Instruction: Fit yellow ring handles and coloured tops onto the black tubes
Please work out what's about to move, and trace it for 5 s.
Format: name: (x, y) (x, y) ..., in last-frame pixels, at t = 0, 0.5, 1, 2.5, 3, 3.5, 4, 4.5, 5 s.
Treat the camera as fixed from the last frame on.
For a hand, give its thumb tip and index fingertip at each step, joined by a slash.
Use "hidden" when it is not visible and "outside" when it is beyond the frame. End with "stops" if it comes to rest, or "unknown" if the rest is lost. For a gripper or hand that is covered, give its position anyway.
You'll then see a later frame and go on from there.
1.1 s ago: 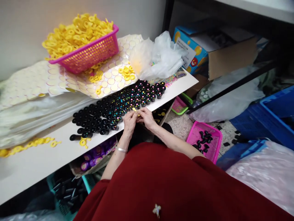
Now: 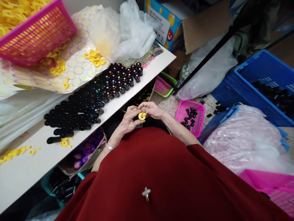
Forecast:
black tube with yellow ring cap: (142, 116) (143, 117) (138, 117) (133, 114) (134, 109) hidden hidden hidden hidden
black tube with coloured beads: hidden hidden hidden hidden hidden hidden (111, 103) (117, 102) (114, 103)
left hand: (145, 121)/(144, 112) (145, 121)/(147, 115) (141, 121)/(143, 118) (136, 117)/(136, 113) (118, 103)/(116, 98) (108, 89)/(108, 89) (114, 98)/(115, 99) (119, 105)/(117, 98) (116, 104)/(113, 100)
right hand: (141, 110)/(139, 109) (144, 121)/(137, 111) (137, 121)/(133, 116) (133, 119)/(126, 111) (131, 112)/(131, 106) (132, 95)/(131, 94) (121, 92)/(119, 90) (121, 103)/(117, 101) (101, 65)/(100, 66)

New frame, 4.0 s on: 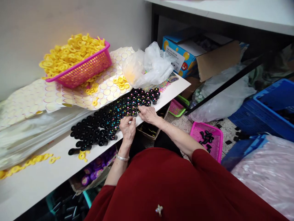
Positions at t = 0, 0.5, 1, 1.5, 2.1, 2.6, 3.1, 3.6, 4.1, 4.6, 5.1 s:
yellow ring handle: hidden hidden hidden (126, 88) (133, 124) (132, 119) (133, 119) (134, 120) stops
left hand: (134, 118)/(134, 119) (137, 124)/(136, 118) (134, 122)/(132, 118) (136, 122)/(130, 117) (130, 123)/(130, 125) (128, 119)/(129, 120) (131, 117)/(133, 118) (132, 115)/(133, 120) stops
right hand: (140, 112)/(138, 110) (140, 123)/(136, 120) (126, 88)/(125, 89) (126, 88)/(124, 91) (132, 127)/(131, 122) (132, 120)/(133, 120) (132, 119)/(132, 120) (133, 115)/(133, 121) stops

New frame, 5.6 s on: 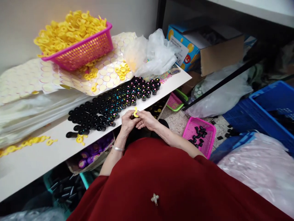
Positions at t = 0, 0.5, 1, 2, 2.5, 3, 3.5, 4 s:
black tube with coloured beads: (134, 117) (139, 122) (145, 125) (152, 127) (148, 120) hidden hidden hidden
yellow ring handle: (136, 114) (143, 119) (149, 124) (156, 126) (153, 119) hidden hidden hidden
yellow ring handle: hidden hidden hidden hidden hidden hidden (121, 75) (133, 93)
left hand: (141, 117)/(138, 112) (147, 122)/(146, 117) (152, 129)/(153, 123) (158, 131)/(159, 129) (152, 123)/(149, 115) (137, 105)/(134, 106) (137, 104)/(135, 107) (135, 108)/(133, 106)
right hand: (135, 111)/(136, 114) (141, 123)/(141, 117) (150, 125)/(145, 121) (153, 131)/(150, 123) (151, 121)/(149, 113) (139, 92)/(138, 92) (120, 79)/(121, 78) (131, 92)/(132, 90)

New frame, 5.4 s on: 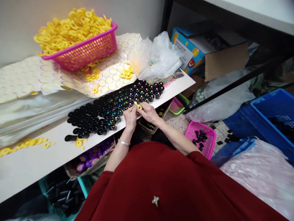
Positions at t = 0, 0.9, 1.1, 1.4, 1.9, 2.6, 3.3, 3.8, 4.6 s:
black tube with coloured beads: (138, 110) (139, 111) (139, 111) (140, 112) (140, 112) (149, 125) (152, 128) (147, 121) hidden
yellow ring handle: (139, 107) (139, 109) (140, 109) (140, 110) (141, 109) (154, 124) (156, 127) (152, 120) hidden
right hand: (137, 109)/(138, 110) (139, 103)/(139, 110) (139, 103)/(139, 111) (139, 102)/(137, 108) (142, 105)/(141, 109) (159, 116)/(152, 120) (156, 129)/(152, 121) (149, 125)/(148, 117) (123, 74)/(127, 71)

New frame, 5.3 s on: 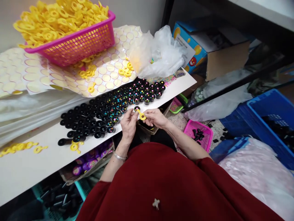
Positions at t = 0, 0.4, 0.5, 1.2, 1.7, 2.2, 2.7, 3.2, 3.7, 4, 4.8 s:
black tube with coloured beads: (137, 109) (138, 109) (137, 112) (137, 112) (138, 113) (139, 114) (144, 126) (150, 141) (163, 142) (179, 152) (157, 131)
yellow ring handle: (142, 116) (140, 115) (139, 110) (137, 109) (139, 111) (140, 110) (146, 123) (155, 141) (169, 145) (182, 155) (160, 130)
left hand: (138, 113)/(135, 110) (138, 112)/(136, 113) (135, 109)/(135, 110) (135, 105)/(137, 109) (137, 105)/(138, 108) (146, 113)/(142, 108) (150, 126)/(149, 123) (157, 146)/(159, 144) (165, 145)/(172, 140) (181, 153)/(186, 151) (158, 133)/(160, 130)
right hand: (143, 114)/(143, 116) (137, 119)/(137, 115) (137, 113)/(137, 111) (136, 111)/(135, 110) (136, 102)/(137, 108) (140, 105)/(142, 107) (148, 115)/(147, 119) (160, 137)/(151, 133) (169, 151)/(163, 137) (179, 159)/(175, 145) (157, 132)/(156, 129)

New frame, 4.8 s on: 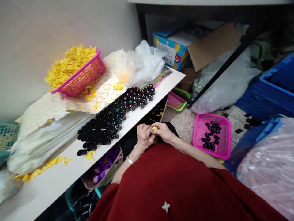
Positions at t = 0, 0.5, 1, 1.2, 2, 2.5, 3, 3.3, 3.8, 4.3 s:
black tube with coloured beads: hidden hidden (133, 108) (135, 111) (133, 113) (134, 114) (134, 117) stops
yellow ring handle: hidden hidden hidden (117, 87) (134, 108) (134, 110) (133, 114) (135, 114) stops
left hand: (154, 132)/(156, 129) (135, 113)/(134, 112) (135, 109)/(134, 107) (136, 110)/(136, 110) (133, 115)/(132, 111) (132, 114)/(133, 113) (132, 114)/(133, 112) (133, 113)/(134, 112) (133, 112)/(135, 113) unknown
right hand: (151, 131)/(151, 128) (152, 121)/(151, 116) (124, 92)/(122, 92) (120, 91)/(118, 90) (134, 109)/(132, 107) (135, 112)/(134, 112) (133, 114)/(134, 114) (133, 113)/(136, 113) stops

